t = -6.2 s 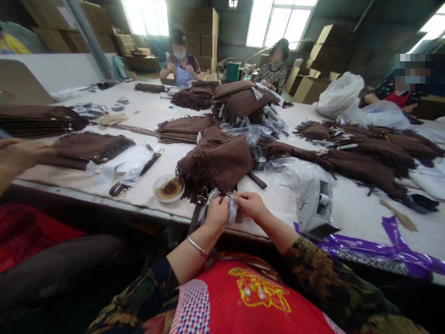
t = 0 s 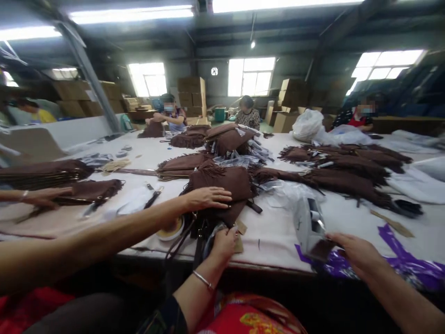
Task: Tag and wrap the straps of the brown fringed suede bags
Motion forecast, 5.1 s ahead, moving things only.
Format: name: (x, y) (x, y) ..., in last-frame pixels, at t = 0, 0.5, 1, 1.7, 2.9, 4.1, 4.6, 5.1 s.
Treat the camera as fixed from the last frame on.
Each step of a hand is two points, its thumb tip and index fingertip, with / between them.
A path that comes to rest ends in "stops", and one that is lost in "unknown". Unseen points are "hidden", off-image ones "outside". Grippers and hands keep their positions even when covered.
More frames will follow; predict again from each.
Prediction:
right hand: (326, 234)/(325, 236) (331, 247)/(335, 253) (260, 244)/(261, 252) (238, 231)/(244, 238) (243, 234)/(238, 236) (238, 231)/(242, 238) (242, 231)/(247, 237) (243, 235)/(245, 240)

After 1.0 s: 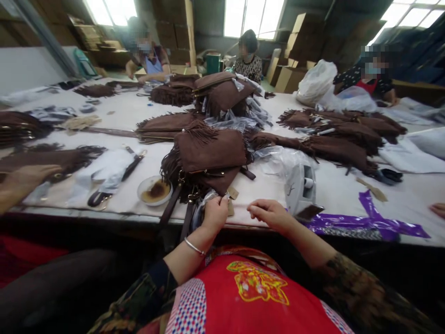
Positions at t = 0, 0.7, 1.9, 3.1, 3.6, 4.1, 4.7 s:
right hand: (252, 211)/(252, 218) (229, 198)/(235, 204) (234, 201)/(229, 202) (230, 198)/(233, 205) (233, 198)/(238, 203) (234, 202)/(235, 206) (237, 209)/(234, 206)

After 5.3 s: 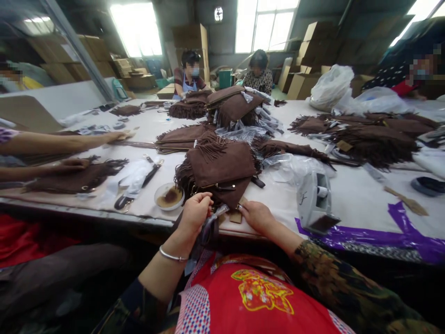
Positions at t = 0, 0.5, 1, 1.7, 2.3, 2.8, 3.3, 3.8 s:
small clear plastic sleeve: hidden hidden hidden hidden hidden (253, 191) (247, 204) (248, 208)
left hand: (211, 198)/(211, 195) (203, 186)/(205, 190) (223, 182)/(228, 190) (239, 195)/(240, 196) (238, 195)/(239, 196) (237, 196)/(237, 196) (240, 200)/(240, 201) (241, 199)/(240, 201)
right hand: (241, 209)/(243, 210) (230, 193)/(226, 188) (242, 188)/(241, 195) (262, 189)/(260, 195) (275, 178)/(275, 179) (257, 186)/(259, 192) (247, 196)/(252, 202) (248, 198)/(250, 205)

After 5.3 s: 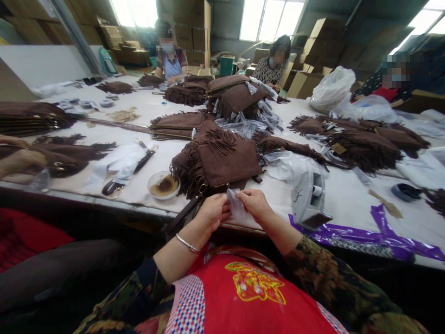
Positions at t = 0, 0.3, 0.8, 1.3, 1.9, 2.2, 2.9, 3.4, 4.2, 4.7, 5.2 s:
left hand: (230, 194)/(232, 196) (232, 195)/(230, 197) (231, 194)/(228, 196) (229, 191)/(228, 194) (231, 194)/(232, 198) (232, 195)/(234, 199) (232, 198)/(234, 198) (235, 199)/(235, 197) (235, 197)/(236, 198) (233, 200)/(237, 200) (231, 198)/(235, 205)
right hand: (235, 192)/(235, 200) (234, 187)/(236, 197) (229, 185)/(228, 188) (227, 186)/(230, 190) (233, 194)/(235, 199) (234, 194)/(235, 198) (233, 195)/(231, 195) (232, 194)/(233, 193) (235, 198)/(233, 193) (234, 196)/(232, 200) (232, 196)/(231, 198)

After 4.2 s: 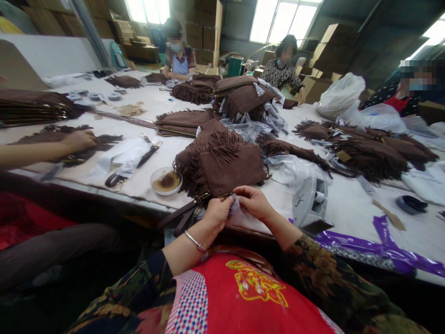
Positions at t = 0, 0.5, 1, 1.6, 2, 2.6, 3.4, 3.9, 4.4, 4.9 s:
small clear plastic sleeve: (235, 208) (233, 207) (232, 208) (231, 204) (231, 204) (231, 204) (232, 202) (233, 200) (237, 200) (238, 199)
left hand: (236, 197)/(237, 199) (234, 200)/(238, 201) (233, 198)/(236, 206) (235, 199)/(237, 208) (233, 203)/(236, 207) (233, 203)/(236, 208) (235, 199)/(235, 205) (239, 199)/(234, 206) (243, 199)/(238, 203) (243, 201)/(238, 203)
right hand: (236, 199)/(234, 193) (236, 196)/(234, 200) (234, 196)/(233, 198) (237, 199)/(233, 202) (238, 201)/(232, 202) (233, 203)/(233, 203) (236, 201)/(234, 203) (240, 204)/(235, 203) (345, 210)/(338, 214) (334, 221)/(331, 225)

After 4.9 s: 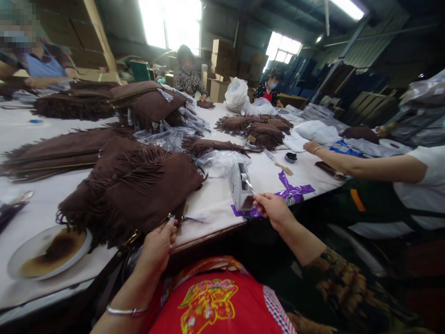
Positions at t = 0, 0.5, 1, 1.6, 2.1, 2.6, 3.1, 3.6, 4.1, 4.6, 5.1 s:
brown fringed suede bag: (147, 190) (154, 191) (153, 193) (152, 192) (153, 193) (156, 193) (150, 191) (145, 191) (151, 196) (144, 191) (138, 183)
small clear plastic sleeve: (172, 221) (170, 225) (168, 232) (170, 230) (171, 229) (171, 230) (169, 229) (164, 238) (172, 240) stops
left hand: (178, 221)/(177, 224) (175, 222)/(179, 228) (173, 228)/(180, 229) (174, 226)/(177, 237) (172, 228)/(175, 233) unknown
right hand: (253, 196)/(253, 200) (225, 222)/(228, 228) (170, 226)/(179, 228) (180, 225)/(178, 231) (176, 229)/(174, 229) (172, 228)/(176, 231) (169, 223)/(170, 227) (160, 221)/(168, 226) (179, 203)/(169, 215) (170, 178)/(173, 170) unknown

